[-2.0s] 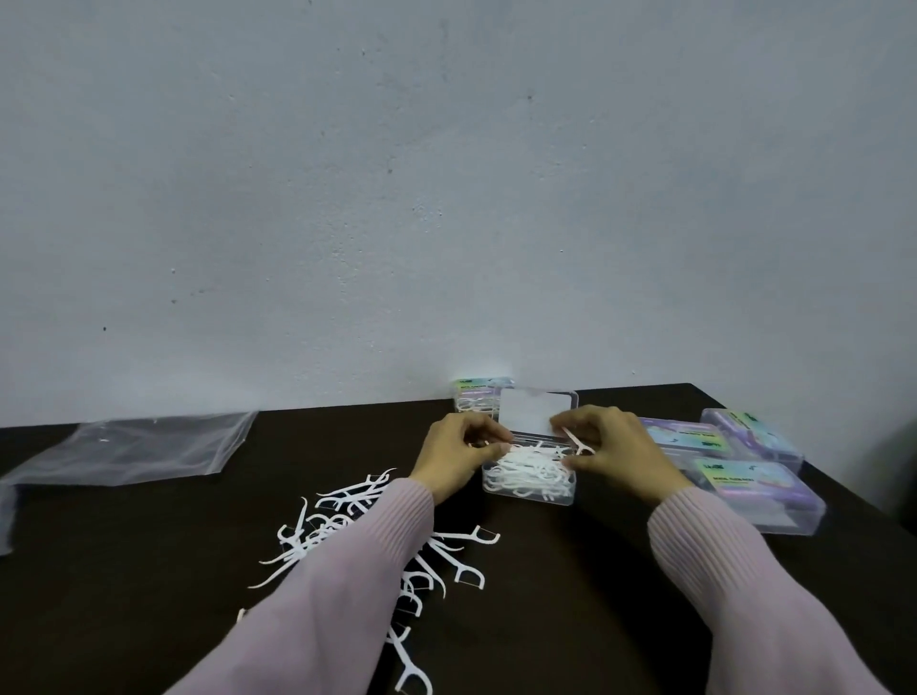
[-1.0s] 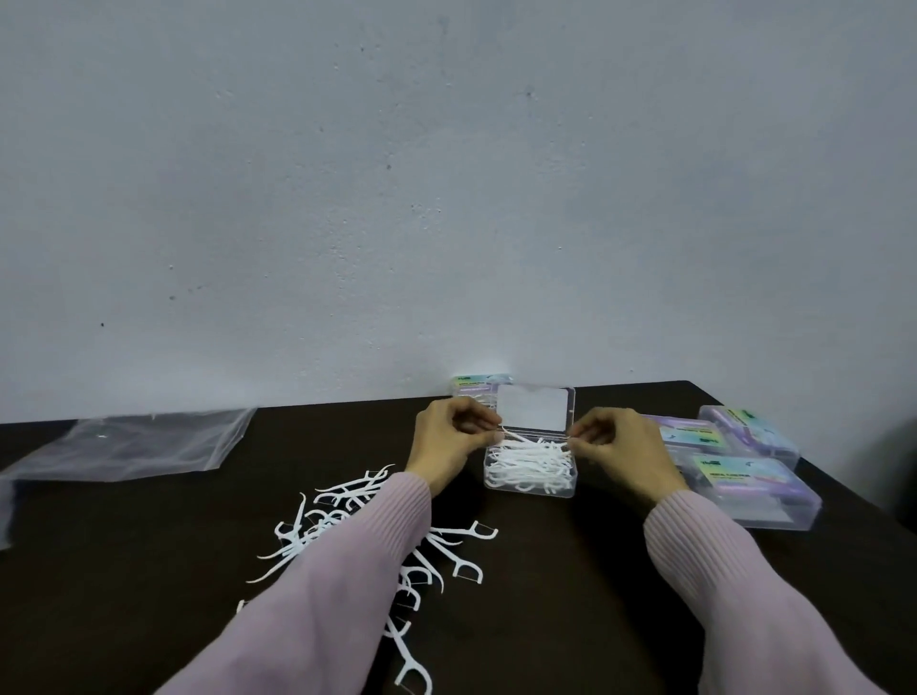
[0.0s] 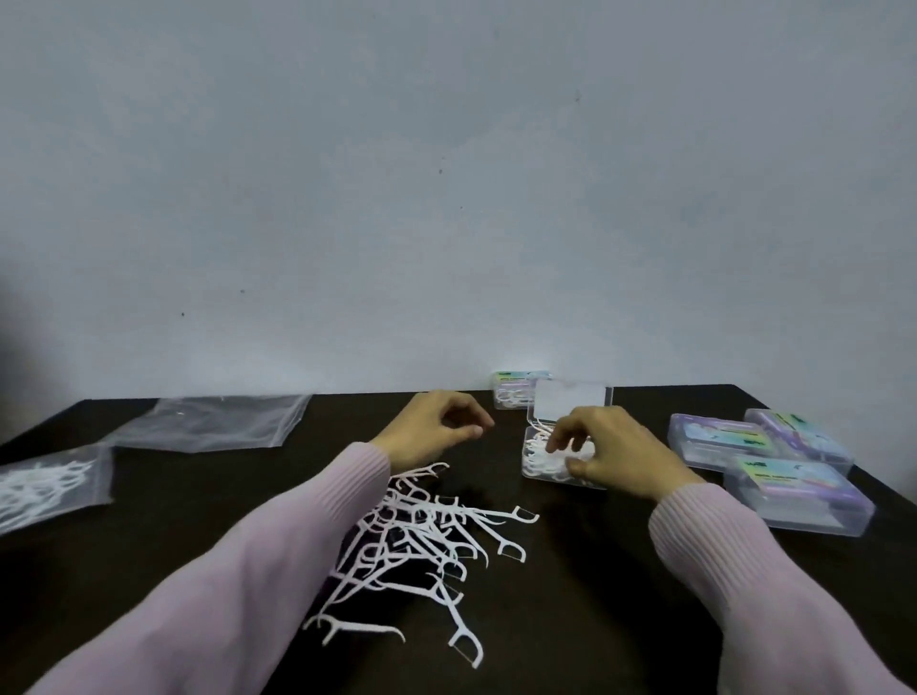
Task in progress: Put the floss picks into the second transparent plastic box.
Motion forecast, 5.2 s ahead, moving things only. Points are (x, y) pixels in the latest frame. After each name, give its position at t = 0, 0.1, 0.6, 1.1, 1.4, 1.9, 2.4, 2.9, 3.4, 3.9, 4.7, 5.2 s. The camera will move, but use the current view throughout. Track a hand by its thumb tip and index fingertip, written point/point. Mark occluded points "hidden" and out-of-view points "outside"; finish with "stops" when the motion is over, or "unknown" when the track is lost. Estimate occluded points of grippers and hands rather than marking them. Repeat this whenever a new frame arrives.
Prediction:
pile of white floss picks: (415, 537) (415, 537) (415, 537) (401, 529) (400, 527) (407, 519) (447, 529) stops
small bunch of white floss picks: hidden hidden hidden hidden hidden (386, 493) (389, 470) (447, 420) (535, 409) (573, 421) (553, 432) hidden
small bunch of white floss picks: hidden hidden hidden hidden hidden (441, 511) (464, 477) (528, 428) (584, 426) (608, 408) (618, 421) (599, 415)
left hand: (482, 428)/(493, 423) (456, 424)/(467, 419) (399, 452)/(409, 440) (370, 555)/(387, 483) (375, 520)/(363, 483) (389, 513)/(380, 500) (391, 487)/(384, 483) (451, 431)/(444, 430) (538, 414)/(532, 407) (577, 424)/(574, 417) (544, 429)/(543, 409) (548, 447)/(545, 415)
right hand: (559, 461)/(543, 451) (560, 465)/(554, 457) (530, 448)/(521, 451) (431, 545)/(440, 502) (429, 549)/(451, 510) (450, 523)/(447, 508) (466, 486)/(465, 480) (542, 435)/(537, 417) (587, 434)/(579, 409) (604, 407)/(601, 408) (607, 418)/(614, 433) (610, 417)/(594, 416)

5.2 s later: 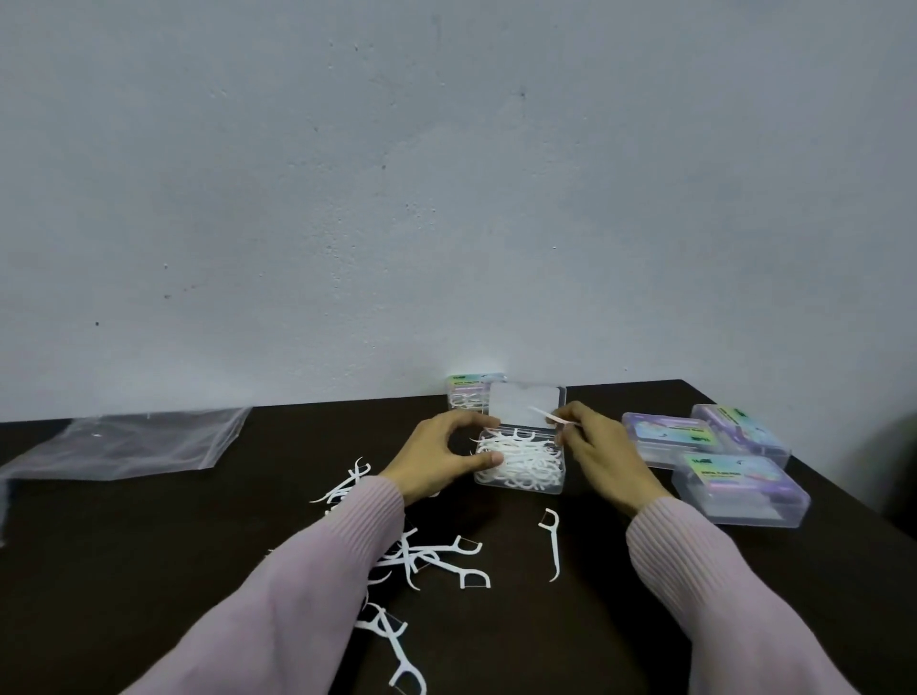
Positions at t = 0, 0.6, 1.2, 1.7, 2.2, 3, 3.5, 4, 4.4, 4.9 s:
white floss pick: (553, 542) (553, 542) (526, 534) (520, 435) hidden hidden hidden hidden hidden hidden
left hand: (502, 454)/(499, 420) (491, 455)/(483, 452) (503, 444)/(492, 439) (484, 425)/(490, 414) (485, 429)/(491, 427) (474, 442)/(480, 430) (481, 440)/(480, 424) (461, 416)/(477, 414) (479, 413)/(486, 410) (489, 443)/(499, 429)
right hand: (563, 420)/(548, 419) (544, 488)/(537, 488) (539, 533)/(544, 521) (543, 444)/(555, 439) (562, 428)/(560, 425) (559, 449)/(557, 444) (549, 439)/(556, 424) (551, 422)/(544, 419) (549, 427)/(543, 424) (527, 463)/(538, 429)

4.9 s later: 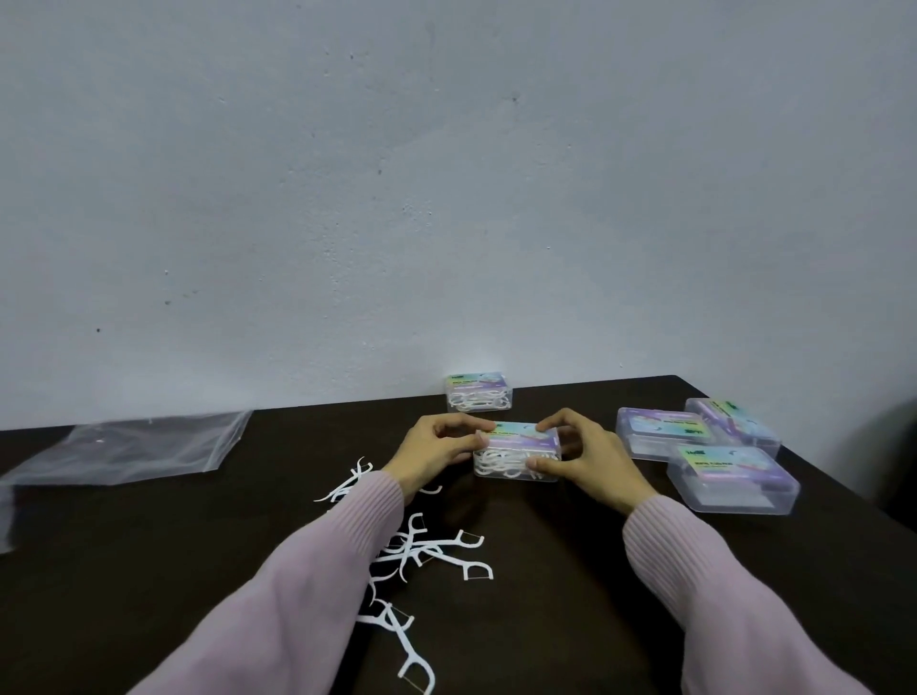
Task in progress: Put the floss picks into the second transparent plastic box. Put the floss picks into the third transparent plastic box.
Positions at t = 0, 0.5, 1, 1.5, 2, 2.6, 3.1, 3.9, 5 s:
clear plastic floss box with label: (516, 450) (516, 451) (505, 437) (538, 371) (540, 382) stops
clear plastic floss box with label: (663, 431) (663, 431) (663, 431) (663, 431) (663, 431) (683, 422) (551, 430) (488, 447) (463, 415)
left hand: (488, 440)/(497, 426) (493, 448)/(497, 428) (480, 440)/(467, 418) (501, 392)/(497, 353) (476, 393)/(490, 378) (517, 405)/(530, 385) (474, 439)/(491, 414) (473, 449)/(469, 416) (462, 381)/(467, 390)
right hand: (526, 458)/(536, 426) (535, 442)/(534, 429) (527, 428)/(535, 424) (543, 372)/(565, 363) (548, 379)/(575, 372) (577, 407)/(606, 383) (511, 439)/(518, 394) (487, 472)/(503, 414) (497, 450)/(460, 384)

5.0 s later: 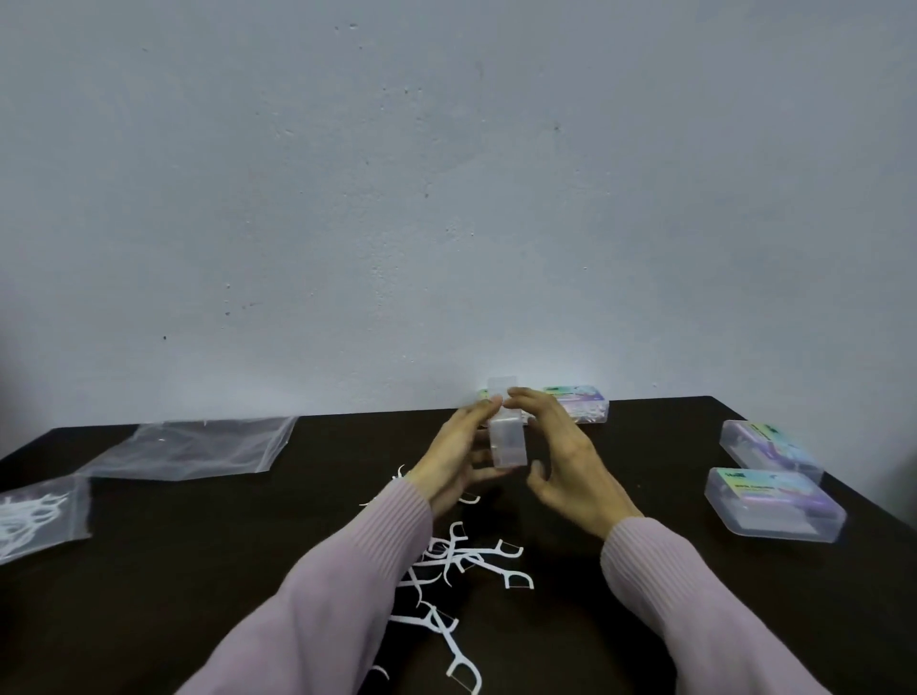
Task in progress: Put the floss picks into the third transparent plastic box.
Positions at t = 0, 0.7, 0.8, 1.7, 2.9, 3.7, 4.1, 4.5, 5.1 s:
clear plastic floss box with label: (506, 428) (528, 443) (533, 444) (532, 446) (540, 463) stops
pile of white floss picks: (444, 559) (444, 559) (444, 559) (444, 559) (444, 559) (407, 555) (405, 551) (409, 541) (414, 535)
left hand: (503, 396)/(506, 404) (522, 471)/(536, 400) (521, 469)/(539, 397) (495, 422)/(496, 369) (421, 533)/(423, 464) (370, 635)/(390, 484) (369, 618)/(390, 494) (383, 564)/(391, 488) (388, 551)/(397, 522)
right hand: (536, 463)/(502, 398) (527, 457)/(547, 407) (529, 457)/(551, 407) (537, 462)/(551, 407) (473, 516)/(472, 472) (443, 587)/(453, 557) (445, 612)/(447, 560) (439, 587)/(436, 528) (439, 545)/(435, 527)

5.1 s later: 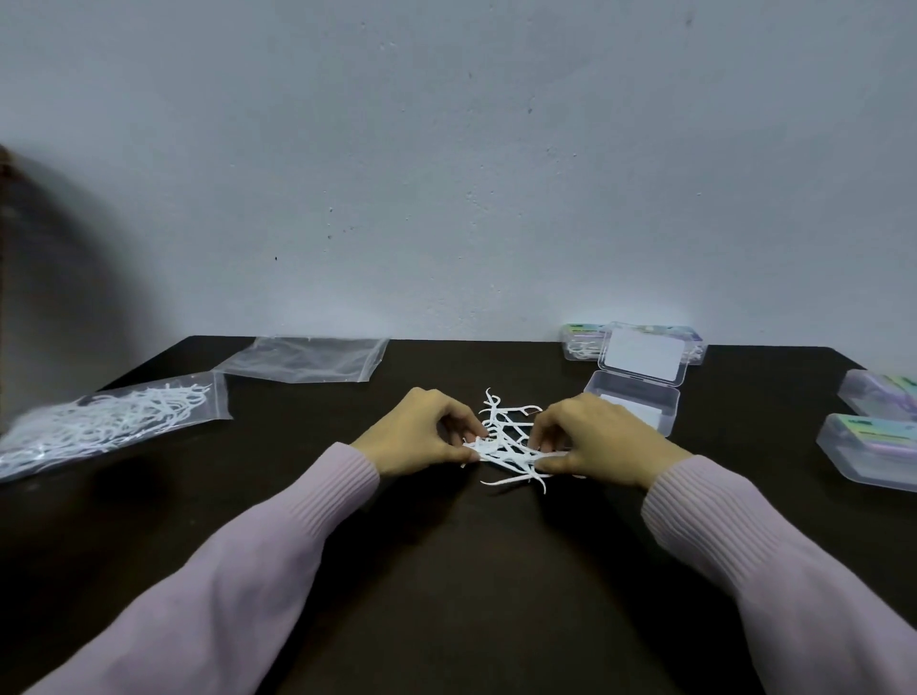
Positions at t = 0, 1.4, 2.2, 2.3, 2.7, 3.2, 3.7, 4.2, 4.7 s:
pile of white floss picks: (506, 444) (545, 444) (545, 444) (545, 444) (545, 444) (545, 444) (523, 436) (518, 436) (525, 433)
small bunch of white floss picks: (481, 447) (550, 350) (630, 370) (635, 376) (637, 376) (620, 401) hidden hidden hidden
small bunch of white floss picks: (533, 456) (641, 374) (629, 408) (629, 408) (629, 408) hidden hidden hidden hidden
left hand: (480, 456)/(489, 433) (542, 363)/(542, 344) (627, 370)/(631, 352) (631, 378)/(634, 358) (610, 381)/(619, 364) (597, 382)/(612, 371) (508, 440)/(513, 388) (472, 463)/(495, 402) (496, 445)/(504, 419)
right hand: (529, 456)/(524, 441) (652, 371)/(644, 356) (690, 387)/(691, 382) (680, 386)/(683, 386) (665, 385)/(654, 374) (638, 381)/(634, 377) (527, 480)/(544, 411) (538, 474)/(535, 426) (545, 444)/(553, 434)

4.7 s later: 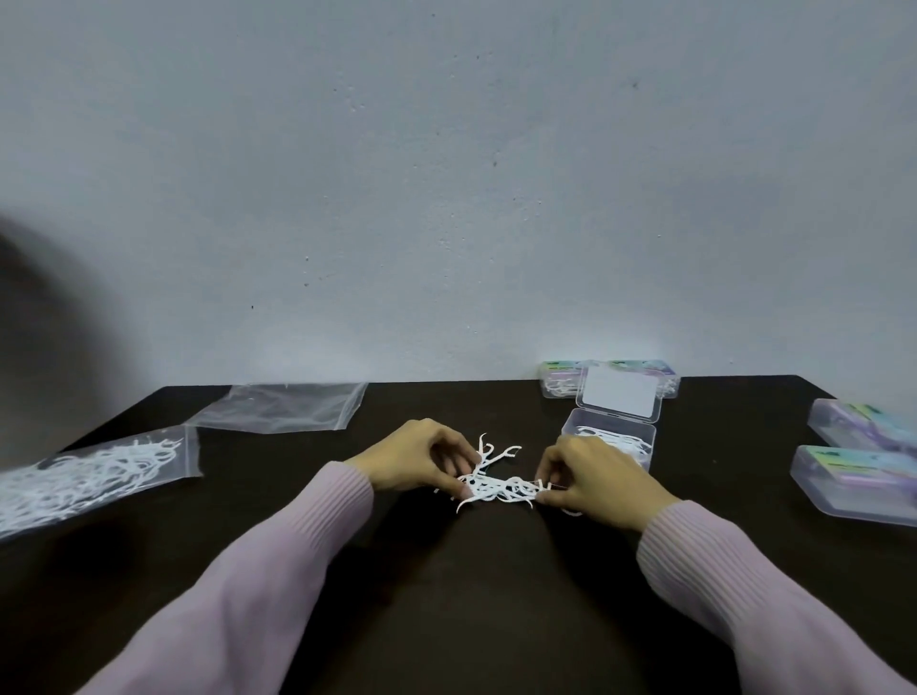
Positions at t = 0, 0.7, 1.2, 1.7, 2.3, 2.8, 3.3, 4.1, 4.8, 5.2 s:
pile of white floss picks: (499, 483) (502, 481) (519, 470) (519, 470) (519, 470) (519, 470) (519, 470) (519, 470) (519, 470) (469, 484)
small bunch of white floss picks: hidden (476, 479) (498, 443) (569, 387) (614, 390) (622, 422) (601, 427) (613, 415) hidden hidden
small bunch of white floss picks: hidden (541, 471) (585, 422) (601, 436) (607, 443) hidden hidden hidden hidden hidden
left hand: (475, 492)/(482, 463) (481, 488)/(477, 475) (491, 452)/(493, 441) (562, 399)/(558, 389) (592, 397)/(591, 383) (589, 430)/(596, 402) (582, 429)/(587, 404) (587, 419)/(585, 398) (496, 443)/(505, 431) (445, 505)/(451, 473)
right hand: (524, 489)/(532, 477) (539, 475)/(544, 473) (592, 424)/(590, 414) (606, 428)/(606, 416) (648, 406)/(641, 394) (643, 408)/(630, 399) (620, 435)/(613, 427) (644, 407)/(638, 403) (541, 476)/(544, 465) (514, 493)/(505, 473)

